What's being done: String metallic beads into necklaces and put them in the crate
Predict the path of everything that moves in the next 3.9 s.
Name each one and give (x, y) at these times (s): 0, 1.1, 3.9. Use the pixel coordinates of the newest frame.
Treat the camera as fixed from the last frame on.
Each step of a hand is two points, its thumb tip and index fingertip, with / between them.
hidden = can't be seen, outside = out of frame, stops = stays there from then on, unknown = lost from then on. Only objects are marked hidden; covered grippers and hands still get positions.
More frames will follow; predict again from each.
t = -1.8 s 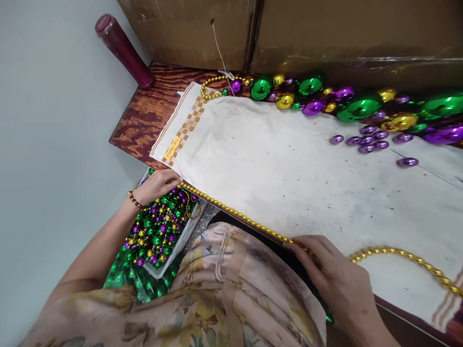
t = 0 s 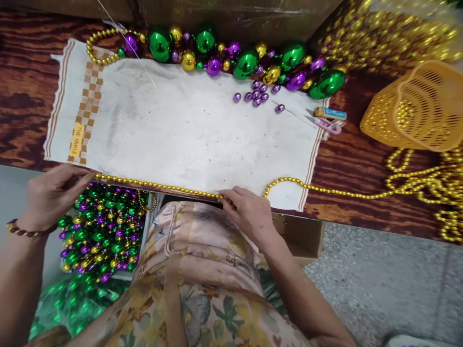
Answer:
gold bead strand: (195, 193) outside outside
left hand: (93, 177)/(95, 176) (278, 182)/(255, 192) (206, 112)/(207, 83)
right hand: (226, 197)/(223, 197) outside (339, 113)/(330, 128)

